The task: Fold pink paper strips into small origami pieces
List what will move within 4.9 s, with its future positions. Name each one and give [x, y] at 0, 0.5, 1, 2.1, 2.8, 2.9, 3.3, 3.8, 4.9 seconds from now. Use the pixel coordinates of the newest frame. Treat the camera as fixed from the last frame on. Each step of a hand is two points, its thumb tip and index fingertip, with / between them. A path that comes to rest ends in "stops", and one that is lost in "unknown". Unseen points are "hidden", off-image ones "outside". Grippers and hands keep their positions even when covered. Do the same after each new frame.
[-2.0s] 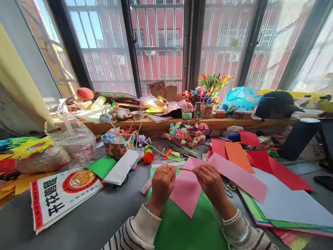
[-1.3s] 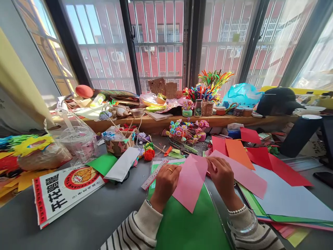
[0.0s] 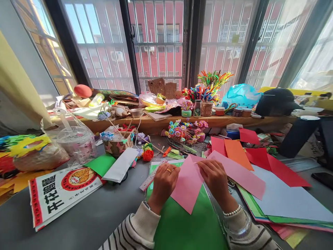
left hand: [178, 171]/[181, 169] [179, 173]/[183, 171] [175, 168]/[177, 166] [178, 171]/[181, 169] [179, 172]/[183, 171] [178, 172]/[182, 170] [178, 172]/[183, 171] [173, 168]/[175, 164] [179, 168]/[180, 163]
right hand: [201, 166]/[196, 164] [192, 170]/[189, 171] [197, 168]/[193, 169] [194, 168]/[190, 169] [193, 170]/[188, 171] [196, 169]/[193, 169] [192, 171]/[191, 167] [200, 166]/[197, 167] [192, 168]/[191, 175]

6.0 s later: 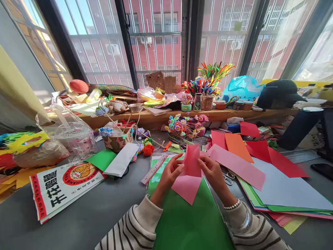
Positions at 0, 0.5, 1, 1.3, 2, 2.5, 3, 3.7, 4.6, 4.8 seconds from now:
small pink origami paper: [192, 161] [186, 165] [190, 167] [191, 168] [192, 171] [193, 173] [194, 173] [195, 178] [191, 182] [191, 181]
left hand: [184, 165]/[184, 155] [179, 161]/[181, 157] [184, 162]/[185, 158] [187, 167]/[192, 162] [185, 169]/[191, 163] [188, 170]/[193, 164] [187, 171]/[193, 163] [188, 173]/[194, 165] [187, 165]/[189, 167] [187, 164]/[187, 166]

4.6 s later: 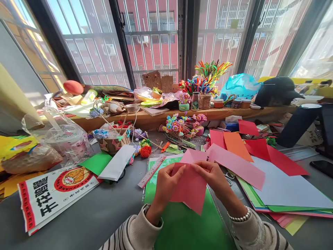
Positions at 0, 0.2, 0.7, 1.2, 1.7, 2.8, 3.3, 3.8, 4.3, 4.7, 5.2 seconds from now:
small pink origami paper: [189, 185] [189, 184] [184, 178] [191, 171] [190, 178] [187, 173] [187, 174] [187, 172] [185, 168] [187, 164] [185, 166]
left hand: [185, 167]/[187, 169] [184, 166]/[185, 168] [180, 163]/[183, 160] [187, 168]/[188, 166] [183, 168]/[185, 169] [182, 166]/[183, 167] [178, 164]/[184, 165] [182, 169]/[184, 161] [175, 165]/[178, 163] [170, 162]/[172, 158] [173, 164]/[176, 163]
right hand: [193, 165]/[189, 169] [193, 166]/[189, 168] [186, 169]/[185, 173] [193, 163]/[191, 167] [192, 169]/[188, 171] [191, 168]/[188, 171] [192, 168]/[189, 171] [193, 168]/[190, 170] [196, 165]/[193, 168] stops

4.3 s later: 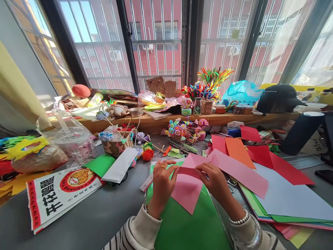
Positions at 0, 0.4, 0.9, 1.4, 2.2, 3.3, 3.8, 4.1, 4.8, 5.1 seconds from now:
small pink origami paper: [188, 172] [190, 168] [187, 170] [188, 173] [188, 170] [188, 171] [193, 172] [193, 173] [196, 177] [192, 179]
left hand: [177, 168]/[180, 167] [173, 166]/[175, 161] [176, 167]/[179, 167] [182, 171]/[186, 171] [176, 167]/[179, 166] [195, 184]/[188, 163] [197, 184]/[195, 168] [197, 183]/[194, 167] [189, 175]/[196, 180] [186, 172]/[188, 169]
right hand: [199, 170]/[196, 172] [199, 168]/[196, 170] [199, 168]/[196, 169] [195, 172]/[191, 172] [199, 167]/[195, 169] [199, 172]/[194, 161] [198, 171]/[194, 162] [195, 174]/[192, 161] [202, 166]/[195, 167] [197, 169]/[192, 169]

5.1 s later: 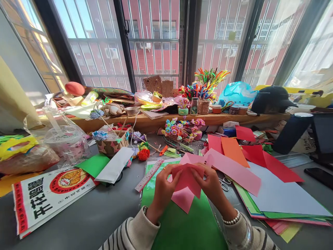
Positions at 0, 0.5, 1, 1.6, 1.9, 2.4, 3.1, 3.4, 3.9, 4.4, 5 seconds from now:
small pink origami paper: [187, 179] [190, 183] [191, 183] [192, 185] [192, 188] [192, 188] [191, 187] [191, 188] [193, 182] [193, 182] [193, 190]
left hand: [181, 172]/[183, 169] [183, 177]/[187, 173] [183, 179]/[189, 174] [186, 176]/[187, 174] [186, 180]/[189, 173] [186, 177]/[188, 173] [186, 178]/[189, 175] [186, 177]/[188, 176] [187, 174]/[189, 173] [188, 174]/[190, 173] [186, 169]/[186, 167]
right hand: [192, 169]/[187, 169] [193, 169]/[189, 171] [194, 168]/[189, 169] [193, 168]/[189, 170] [191, 170]/[187, 172] [192, 170]/[188, 171] [191, 172]/[187, 172] [191, 171]/[187, 173] [195, 171]/[189, 171] [195, 171]/[189, 171] [197, 165]/[194, 170]

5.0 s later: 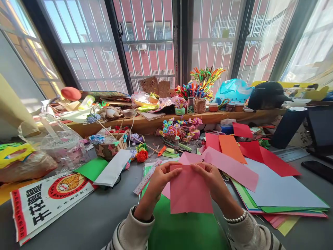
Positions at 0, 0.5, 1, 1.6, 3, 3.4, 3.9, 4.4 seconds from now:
small pink origami paper: [190, 189] [180, 179] [189, 172] [185, 178] [179, 169] [183, 169] [180, 172] [182, 174]
left hand: [182, 169]/[183, 166] [174, 165]/[175, 167] [181, 169]/[181, 171] [179, 169]/[181, 171] [167, 162]/[170, 162] [179, 171]/[178, 159] [187, 177]/[183, 160] [180, 169]/[183, 161]
right hand: [193, 165]/[191, 170] [184, 171]/[181, 175] [189, 166]/[186, 169] [188, 170]/[184, 172] [194, 162]/[192, 162] [190, 167]/[190, 173] [188, 169]/[186, 170] [192, 165]/[189, 168]

